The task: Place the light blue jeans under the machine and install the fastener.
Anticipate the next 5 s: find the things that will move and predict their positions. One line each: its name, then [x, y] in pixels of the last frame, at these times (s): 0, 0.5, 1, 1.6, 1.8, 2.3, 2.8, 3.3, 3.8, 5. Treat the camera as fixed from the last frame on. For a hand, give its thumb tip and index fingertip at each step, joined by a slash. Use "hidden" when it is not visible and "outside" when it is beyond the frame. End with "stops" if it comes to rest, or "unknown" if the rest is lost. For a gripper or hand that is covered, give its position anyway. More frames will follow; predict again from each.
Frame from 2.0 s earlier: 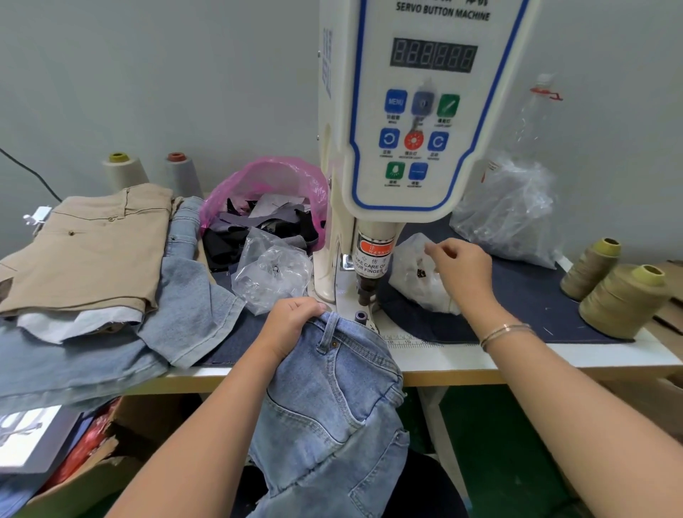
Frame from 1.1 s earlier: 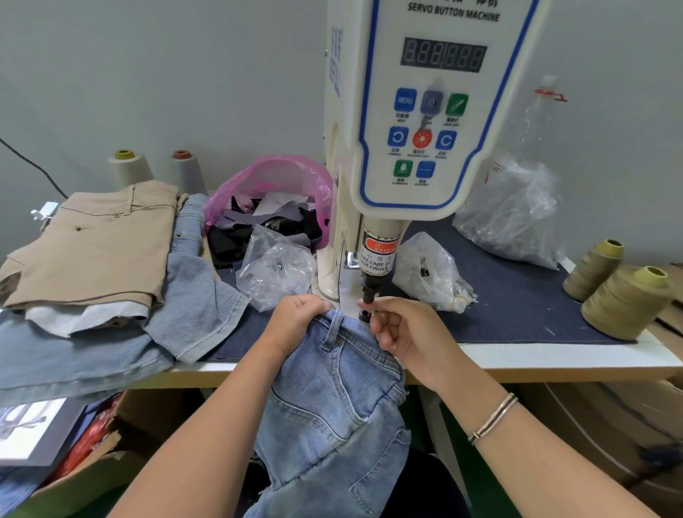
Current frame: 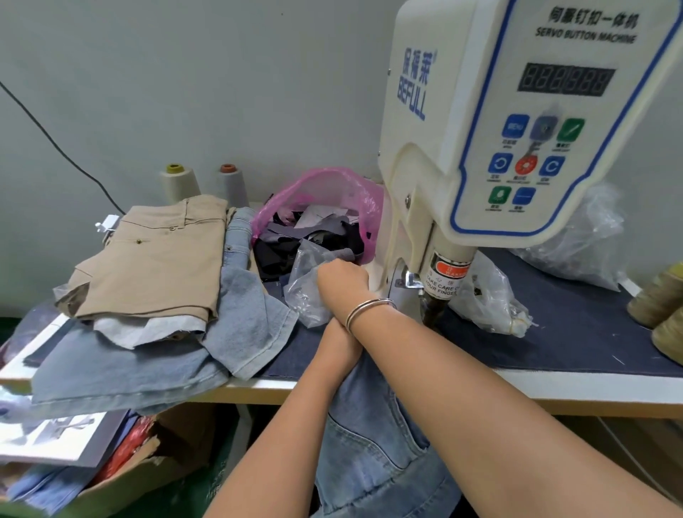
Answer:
light blue denim shorts: hidden [377, 451] [382, 449] [387, 446] [387, 447] [384, 449] [400, 438] [388, 408] [391, 410] [400, 412]
right hand: [337, 276]/[329, 270] [333, 275]/[323, 275] [341, 293]/[339, 296] [425, 330]/[425, 332] [424, 329]/[424, 330] [431, 387]/[440, 349] [440, 410]/[427, 380] [428, 310]/[413, 321] [423, 299]/[419, 311] [441, 335]/[426, 314]

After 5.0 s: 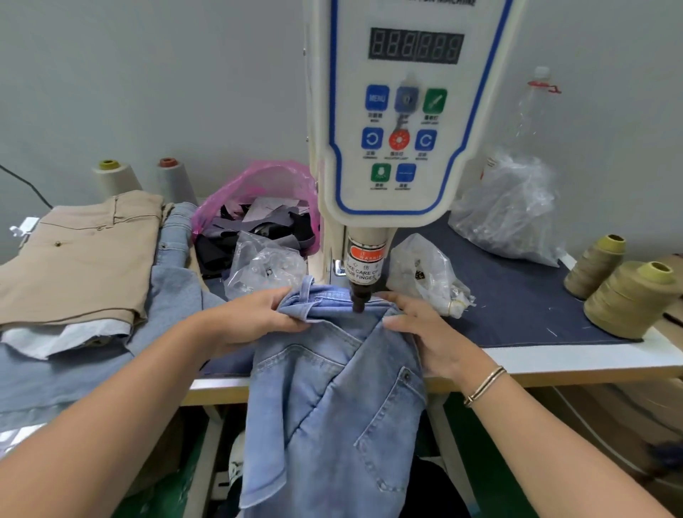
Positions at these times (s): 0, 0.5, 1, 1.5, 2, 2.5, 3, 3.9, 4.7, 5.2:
light blue denim shorts: [336, 401] [334, 416] [336, 401] [332, 399] [337, 398] [337, 399] [333, 400] [318, 415] [311, 426] [312, 428]
left hand: [307, 330]/[323, 310] [322, 348]/[342, 329] [323, 316]/[329, 304] [319, 305]/[324, 301] [317, 303]/[324, 298] [316, 303]/[324, 301] [316, 304]/[322, 301] [318, 302]/[308, 332] [329, 331]/[299, 352] [330, 329]/[301, 351]
right hand: [376, 320]/[365, 300] [376, 334]/[357, 330] [366, 288]/[352, 302] [376, 330]/[355, 300] [379, 313]/[366, 283] [378, 318]/[361, 290] [375, 321]/[358, 293] [437, 262]/[430, 267] [418, 279]/[422, 278] [427, 270]/[427, 280]

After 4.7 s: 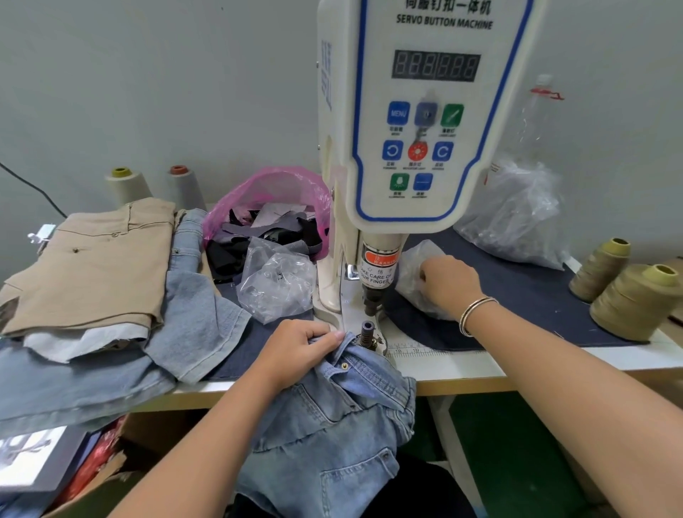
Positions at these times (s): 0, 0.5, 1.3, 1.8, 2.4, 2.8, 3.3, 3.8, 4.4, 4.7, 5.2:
light blue denim shorts: [326, 427] [326, 429] [325, 433] [325, 434] [322, 436] [321, 442] [318, 441] [319, 443] [327, 435] stops
left hand: [342, 333]/[312, 354] [343, 332]/[314, 354] [341, 330]/[314, 354] [341, 330]/[314, 355] [343, 328]/[313, 354] [333, 337]/[320, 349] [322, 340]/[313, 353] [324, 339]/[318, 353] [340, 327]/[317, 352] stops
right hand: [426, 282]/[430, 281] [435, 274]/[435, 283] [378, 318]/[371, 322] [364, 320]/[364, 320] [382, 326]/[357, 313] [288, 275]/[269, 274] [286, 272]/[283, 265] [280, 271]/[280, 273] [373, 318]/[371, 321] [370, 321]/[373, 325] [385, 330]/[380, 327]

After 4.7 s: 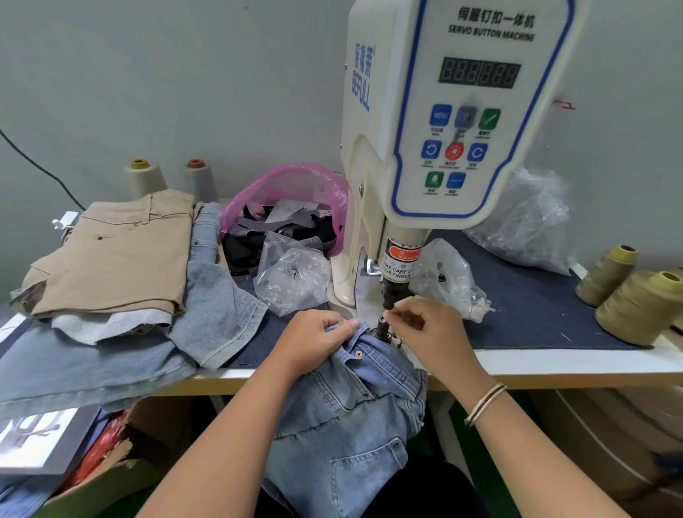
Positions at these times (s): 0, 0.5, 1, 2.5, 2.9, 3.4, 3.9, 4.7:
light blue denim shorts: [344, 425] [341, 425] [323, 417] [381, 415] [381, 414] [377, 415] [378, 423] [330, 430]
left hand: [357, 320]/[334, 345] [359, 319]/[336, 344] [349, 300]/[366, 321] [361, 328]/[363, 336] [364, 329]/[363, 333] [362, 330]/[362, 335] [368, 347]/[364, 324] [343, 316]/[335, 326]
right hand: [386, 316]/[390, 320] [401, 324]/[398, 322] [353, 396]/[361, 396] [402, 321]/[396, 320] [400, 325]/[396, 324] [401, 325]/[396, 324] [408, 349]/[413, 347] [428, 293]/[433, 295]

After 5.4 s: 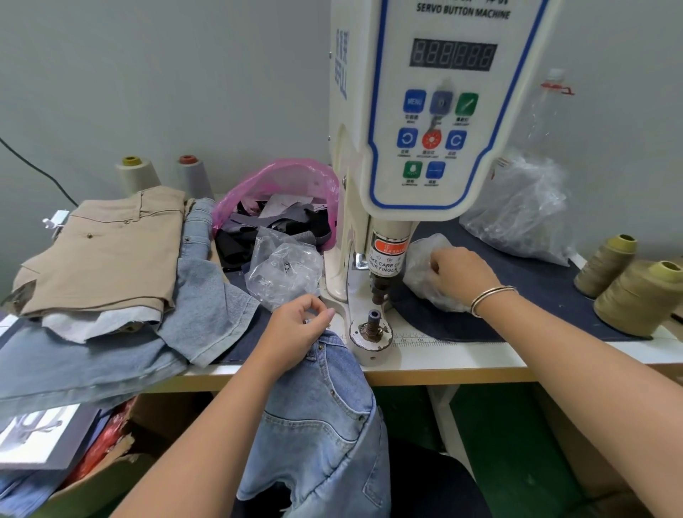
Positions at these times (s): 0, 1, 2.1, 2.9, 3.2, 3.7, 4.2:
left hand: [332, 308]/[323, 321] [332, 308]/[323, 321] [332, 308]/[323, 321] [325, 319]/[315, 328] [312, 324]/[317, 326] [313, 326]/[315, 334] [328, 329]/[317, 341]
right hand: [436, 275]/[438, 280] [437, 265]/[438, 265] [379, 294]/[370, 304] [301, 266]/[295, 268] [291, 263]/[284, 259] [275, 282]/[274, 270] [284, 263]/[283, 263]

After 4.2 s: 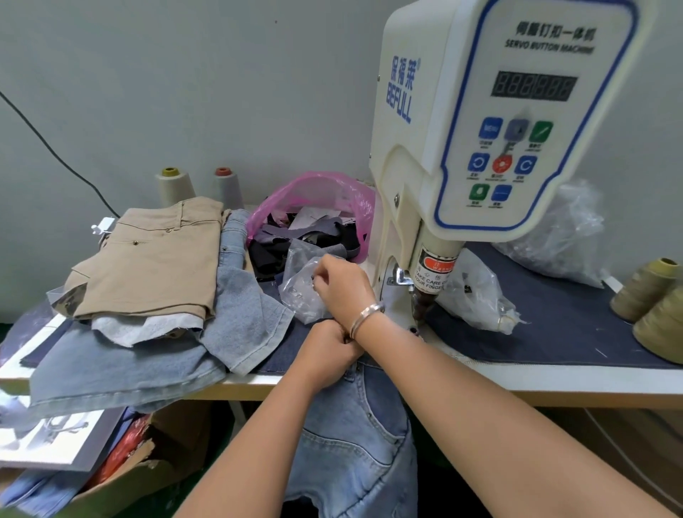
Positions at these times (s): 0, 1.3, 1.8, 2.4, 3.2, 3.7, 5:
light blue denim shorts: [354, 446] [356, 444] [356, 445] [369, 459] [438, 431] [508, 434] [433, 435]
left hand: [363, 342]/[352, 355] [370, 330]/[360, 346] [369, 330]/[360, 346] [415, 334]/[404, 341] [426, 324]/[424, 337] [399, 390]/[397, 410] [409, 345]/[394, 344]
right hand: [320, 275]/[318, 275] [412, 327]/[413, 329] [412, 329]/[411, 328] [381, 397]/[387, 351] [480, 327]/[466, 317] [567, 287]/[558, 299] [473, 348]/[451, 322]

